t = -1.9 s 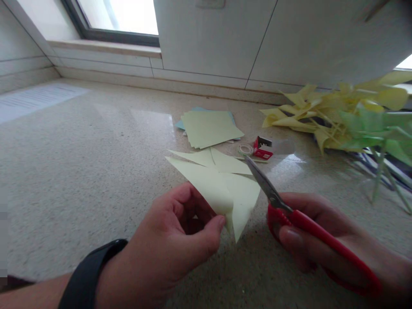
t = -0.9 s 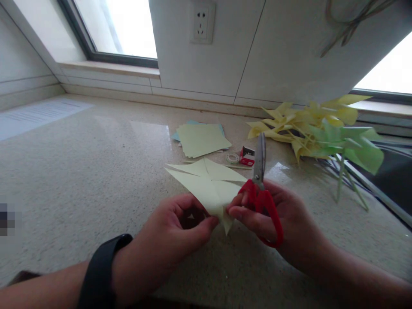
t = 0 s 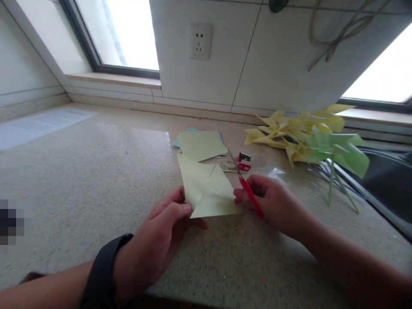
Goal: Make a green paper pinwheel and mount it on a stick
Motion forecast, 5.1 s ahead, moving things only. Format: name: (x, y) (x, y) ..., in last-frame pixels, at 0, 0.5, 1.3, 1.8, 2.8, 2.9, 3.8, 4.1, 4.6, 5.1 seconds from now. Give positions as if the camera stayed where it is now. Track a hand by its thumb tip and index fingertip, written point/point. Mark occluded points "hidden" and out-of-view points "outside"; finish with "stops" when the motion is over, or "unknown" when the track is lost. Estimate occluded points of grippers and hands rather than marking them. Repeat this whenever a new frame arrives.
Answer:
red-handled scissors: (246, 186) (240, 195) (243, 194) (243, 197) (241, 202) stops
left hand: (198, 207)/(211, 191) (186, 199)/(202, 186) (177, 196)/(197, 190) (218, 211)/(220, 217) (213, 208)/(212, 222) (213, 208)/(212, 222) (226, 227)/(219, 237) (226, 230)/(224, 235) (223, 228)/(215, 236) (223, 226)/(219, 238)
right hand: (231, 193)/(240, 199) (226, 206)/(239, 209) (226, 212)/(238, 209) (220, 215)/(235, 213) (220, 239)/(232, 219) (220, 235)/(232, 219) (217, 226)/(232, 216) (217, 222)/(232, 216) stops

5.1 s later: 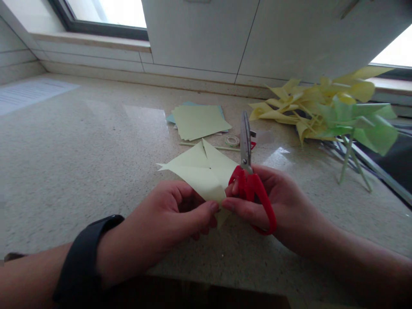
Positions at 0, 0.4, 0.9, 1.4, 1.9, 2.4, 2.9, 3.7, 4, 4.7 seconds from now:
pale green paper square with diagonal slits: (203, 169) (202, 170) (202, 170) (203, 170) (199, 167) (194, 163) (193, 163) (191, 163) (188, 162) (186, 160)
red-handled scissors: (248, 179) (248, 179) (250, 180) (251, 179) (270, 214) (272, 222) (267, 221) (266, 221) (264, 219) (263, 218)
left hand: (223, 207)/(218, 218) (225, 211)/(220, 219) (225, 211)/(220, 219) (224, 211)/(220, 220) (213, 192)/(209, 205) (205, 184)/(202, 197) (206, 185)/(203, 197) (207, 184)/(202, 197) (206, 182)/(202, 197) (205, 179)/(201, 194)
right hand: (216, 203)/(234, 199) (217, 201)/(234, 200) (217, 202)/(234, 199) (218, 202)/(235, 199) (261, 234)/(268, 232) (265, 244)/(270, 233) (252, 237)/(270, 236) (254, 242)/(274, 241) (252, 239)/(270, 239) (249, 235)/(268, 235)

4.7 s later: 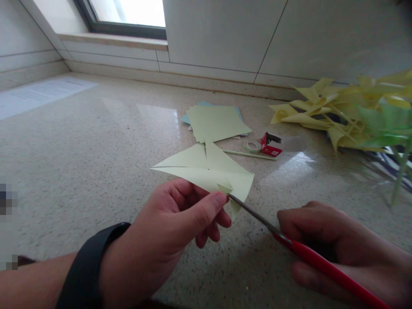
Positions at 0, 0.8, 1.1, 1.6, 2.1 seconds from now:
red-handled scissors: (299, 247) (296, 246) (296, 246) (292, 248) (281, 251)
left hand: (232, 195)/(227, 214) (229, 191)/(226, 212) (229, 192)/(227, 211) (229, 192)/(227, 210) (226, 186)/(224, 205)
right hand: (283, 269)/(305, 269) (281, 269)/(298, 270) (280, 268)/(304, 268) (277, 271)/(298, 264) (265, 284)/(292, 273)

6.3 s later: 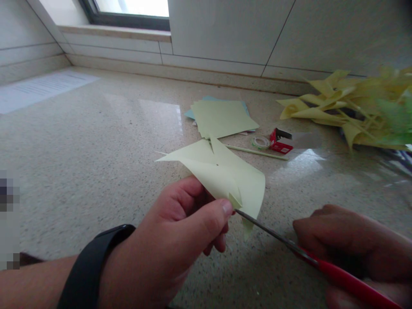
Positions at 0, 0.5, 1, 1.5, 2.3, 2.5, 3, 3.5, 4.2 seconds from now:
pale green paper square with diagonal slits: (220, 173) (232, 178) (237, 181) (241, 182) (242, 183) (239, 180) (243, 183) (258, 181) (246, 177)
red-handled scissors: hidden hidden (387, 262) (335, 187) (300, 175) (297, 180) (327, 171) (375, 163) outside
left hand: (238, 204)/(237, 209) (239, 202)/(235, 222) (248, 220)/(242, 228) (247, 223)/(253, 219) (214, 201)/(241, 183) (205, 188)/(236, 173) (195, 179)/(218, 170) (239, 194)/(256, 164) (254, 203)/(246, 187)

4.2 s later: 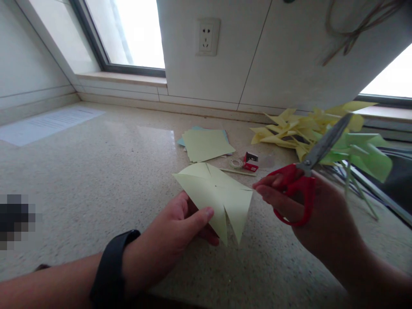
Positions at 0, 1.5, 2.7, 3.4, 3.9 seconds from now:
red-handled scissors: (303, 176) (247, 203) hidden (251, 200) (252, 201)
left hand: (220, 208)/(219, 198) (227, 219)/(226, 197) (231, 226)/(228, 231) (233, 227)/(228, 239) (232, 226)/(228, 239)
right hand: (256, 187)/(273, 195) (223, 228)/(233, 217) unknown

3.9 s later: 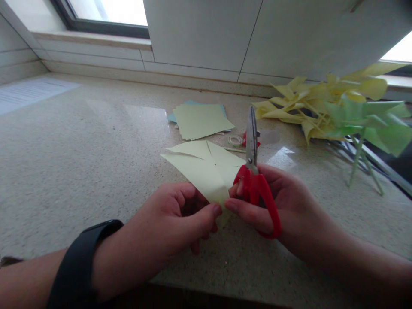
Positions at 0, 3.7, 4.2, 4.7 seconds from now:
pale green paper square with diagonal slits: (209, 167) (193, 160) (194, 160) (189, 155)
red-handled scissors: (255, 179) (271, 227) (270, 227) (260, 231)
left hand: (229, 207)/(224, 222) (209, 182)/(204, 195) (208, 182)/(203, 197) (205, 173)/(199, 191)
right hand: (218, 204)/(240, 200) (264, 252)/(276, 237) (267, 258)/(276, 235) (249, 260)/(271, 249)

